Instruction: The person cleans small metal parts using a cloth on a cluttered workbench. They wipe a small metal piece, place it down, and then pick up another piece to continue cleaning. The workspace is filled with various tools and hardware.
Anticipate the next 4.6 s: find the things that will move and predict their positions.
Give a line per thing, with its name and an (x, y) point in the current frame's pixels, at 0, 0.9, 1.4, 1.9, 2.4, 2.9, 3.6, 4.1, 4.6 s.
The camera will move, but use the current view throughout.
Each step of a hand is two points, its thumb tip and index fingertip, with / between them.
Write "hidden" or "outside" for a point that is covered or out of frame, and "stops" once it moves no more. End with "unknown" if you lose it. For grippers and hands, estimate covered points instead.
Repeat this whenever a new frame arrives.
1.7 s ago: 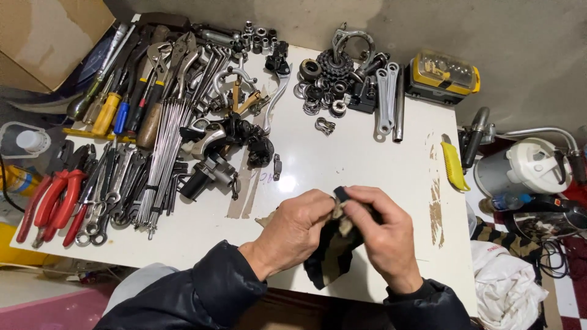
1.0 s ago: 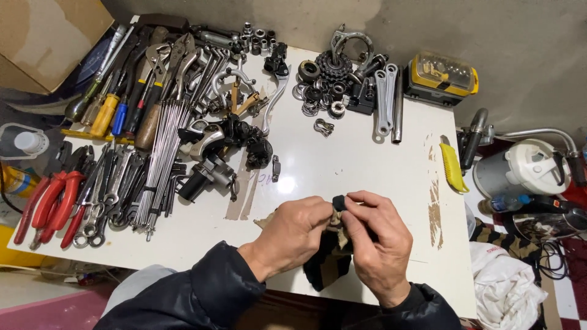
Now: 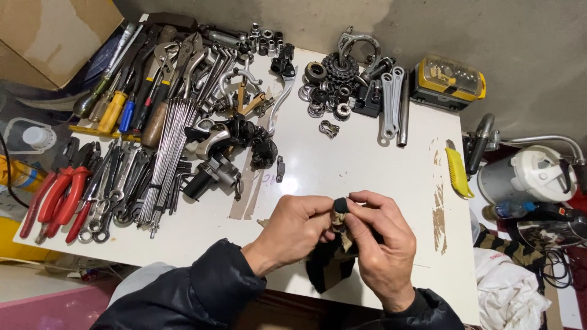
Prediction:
black and tan striped cloth: (332, 255) (341, 245) (342, 247) (340, 248) (338, 249) (339, 249) (334, 250) (342, 254) (333, 251)
small silver metal clamp: (335, 216) hidden hidden (347, 215) (343, 204) (336, 207) (337, 202) (349, 216) (342, 201)
left hand: (335, 215)/(336, 231) (342, 221)/(341, 232) (350, 225)/(335, 229) (344, 220)/(347, 229) (337, 207)/(344, 220) (337, 206)/(333, 216) (339, 205)/(336, 209) (357, 225)/(342, 217) (340, 201)/(341, 217)
right hand: (351, 216)/(346, 205) (364, 206)/(354, 208) (360, 207)/(354, 209) (365, 212)/(353, 200) (359, 209)/(342, 206) (348, 220)/(334, 213) (351, 217)/(342, 202) (360, 215)/(357, 208) (356, 215)/(354, 197)

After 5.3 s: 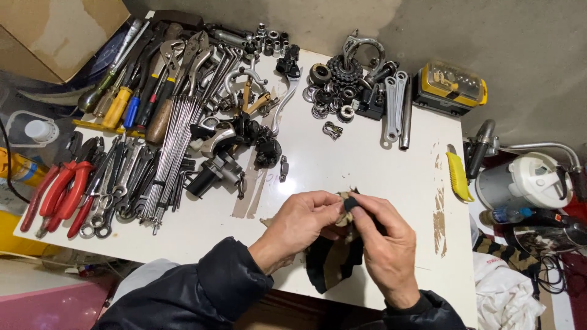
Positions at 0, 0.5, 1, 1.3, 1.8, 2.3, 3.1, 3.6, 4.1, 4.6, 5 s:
black and tan striped cloth: (338, 249) (337, 243) (342, 244) (339, 248) (339, 248) (323, 246) (342, 206) (353, 215) (346, 216) (352, 227) (364, 236)
small silver metal clamp: (341, 207) (348, 203) (352, 203) (351, 212) (343, 196) (334, 179) hidden hidden hidden hidden hidden
left hand: (344, 207)/(352, 209) (350, 210)/(353, 210) (349, 208)/(354, 210) (351, 215)/(357, 219) (352, 215)/(360, 214) (332, 182)/(338, 183) (341, 191)/(342, 194) (339, 203)/(353, 200) (328, 210)/(333, 220) (333, 210)/(343, 218) (350, 218)/(357, 215)
right hand: (355, 212)/(350, 196) (372, 210)/(367, 192) (381, 203)/(375, 189) (365, 209)/(359, 199) (363, 210)/(357, 197) (297, 274)/(292, 261) (348, 204)/(350, 178) (371, 197)/(359, 179) (355, 206)/(346, 192) (359, 207)/(352, 193) (371, 200)/(365, 190)

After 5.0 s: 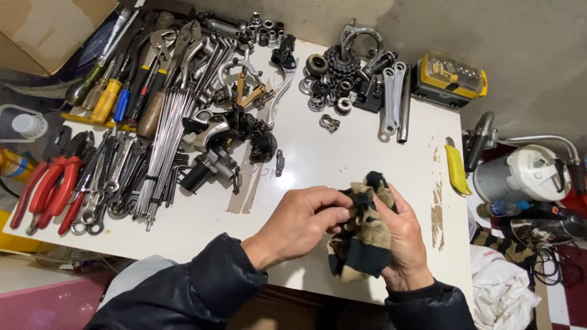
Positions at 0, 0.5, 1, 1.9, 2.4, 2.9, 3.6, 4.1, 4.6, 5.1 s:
black and tan striped cloth: (361, 231) (348, 231) (351, 229) (366, 206) (355, 227) (357, 223) (352, 191) (344, 194) (348, 188) (343, 189)
small silver metal clamp: hidden (332, 193) (342, 189) (345, 204) hidden hidden (328, 182) (333, 191) (338, 200) (339, 198)
left hand: (347, 213)/(355, 210) (336, 202)/(341, 189) (338, 200)/(339, 177) (337, 207)/(344, 183) (330, 211)/(348, 183) (333, 206)/(346, 184) (325, 190)/(323, 177) (322, 203)/(316, 213) (340, 206)/(345, 201) (338, 204)/(347, 192)
right hand: (369, 195)/(363, 184) (352, 204)/(355, 199) (353, 202)/(356, 190) (369, 201)/(377, 180) (352, 210)/(347, 209) (360, 202)/(345, 190) (372, 194)/(366, 179) (351, 209)/(345, 197) (359, 198)/(364, 182) (361, 196)/(357, 187)

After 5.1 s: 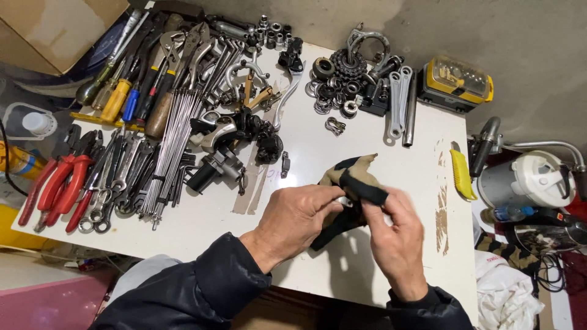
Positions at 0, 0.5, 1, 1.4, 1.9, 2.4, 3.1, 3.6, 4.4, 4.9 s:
black and tan striped cloth: (349, 192) (343, 202) (347, 205) (345, 217) (342, 216) (344, 214) (352, 198) (356, 200) (352, 201) (348, 200)
small silver metal clamp: (345, 201) (337, 202) (343, 201) (341, 215) (342, 212) (342, 210) (345, 198) (348, 203) (355, 214) (343, 200)
left hand: (344, 207)/(353, 195) (342, 207)/(350, 202) (346, 206)/(355, 199) (351, 217)/(327, 226) (312, 222)/(320, 224) (345, 220)/(341, 216) (344, 202)/(347, 200) (351, 212)/(353, 205) (353, 218)/(352, 217) (343, 205)/(343, 191)
right hand: (367, 200)/(362, 190) (358, 208)/(346, 200) (363, 207)/(351, 193) (352, 221)/(333, 210) (345, 225)/(331, 221) (352, 214)/(338, 213) (369, 203)/(361, 189) (368, 205)/(360, 206) (365, 206)/(368, 208) (359, 212)/(361, 220)

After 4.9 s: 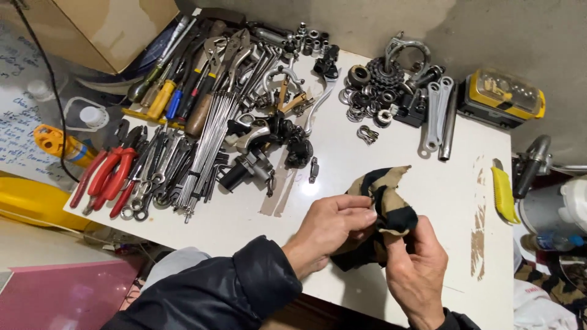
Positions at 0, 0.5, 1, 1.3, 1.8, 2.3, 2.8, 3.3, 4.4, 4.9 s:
black and tan striped cloth: (378, 211) (388, 213) (385, 207) (390, 206) (387, 207) (384, 209) (384, 205) (384, 204) (384, 203) (382, 208)
small silver metal clamp: (373, 211) (371, 198) (377, 212) (382, 211) (381, 216) (380, 218) hidden hidden (387, 231) (383, 223)
left hand: (373, 216)/(373, 202) (368, 203)/(370, 184) (378, 214)/(385, 197) (381, 222)/(388, 195) (387, 225)/(388, 205) (388, 228)/(389, 212) (383, 224)/(384, 194) (379, 229)/(391, 194) (390, 234)/(380, 218) (383, 229)/(381, 223)
right hand: (389, 225)/(391, 233) (403, 222)/(412, 196) (393, 224)/(397, 199) (402, 223)/(403, 203) (393, 226)/(396, 199) (393, 224)/(393, 204) (396, 227)/(392, 213) (399, 221)/(393, 200) (399, 227)/(404, 204) (398, 224)/(401, 207)

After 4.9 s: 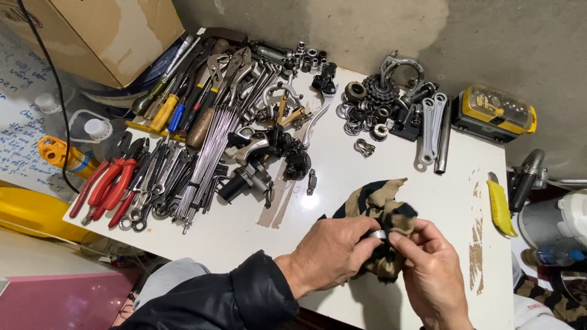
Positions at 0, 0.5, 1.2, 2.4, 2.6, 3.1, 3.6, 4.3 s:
black and tan striped cloth: (377, 220) (375, 230) (373, 234) (376, 227) stops
small silver metal clamp: (378, 235) (377, 238) (377, 246) (375, 236) (383, 244) (377, 240) (381, 241) (383, 248)
left hand: (377, 240)/(376, 234) (372, 239)/(372, 233) (364, 245)/(358, 254) (372, 233)/(367, 245) (384, 246)/(379, 252) (379, 243)/(383, 251) (383, 246)/(381, 253) (381, 254)/(389, 245)
right hand: (393, 236)/(396, 219) (388, 241)/(372, 237) (381, 247)/(366, 245) (386, 242)/(383, 238) (390, 237)/(384, 222) (390, 244)/(386, 228) (393, 243)/(388, 223) (394, 241)/(396, 235)

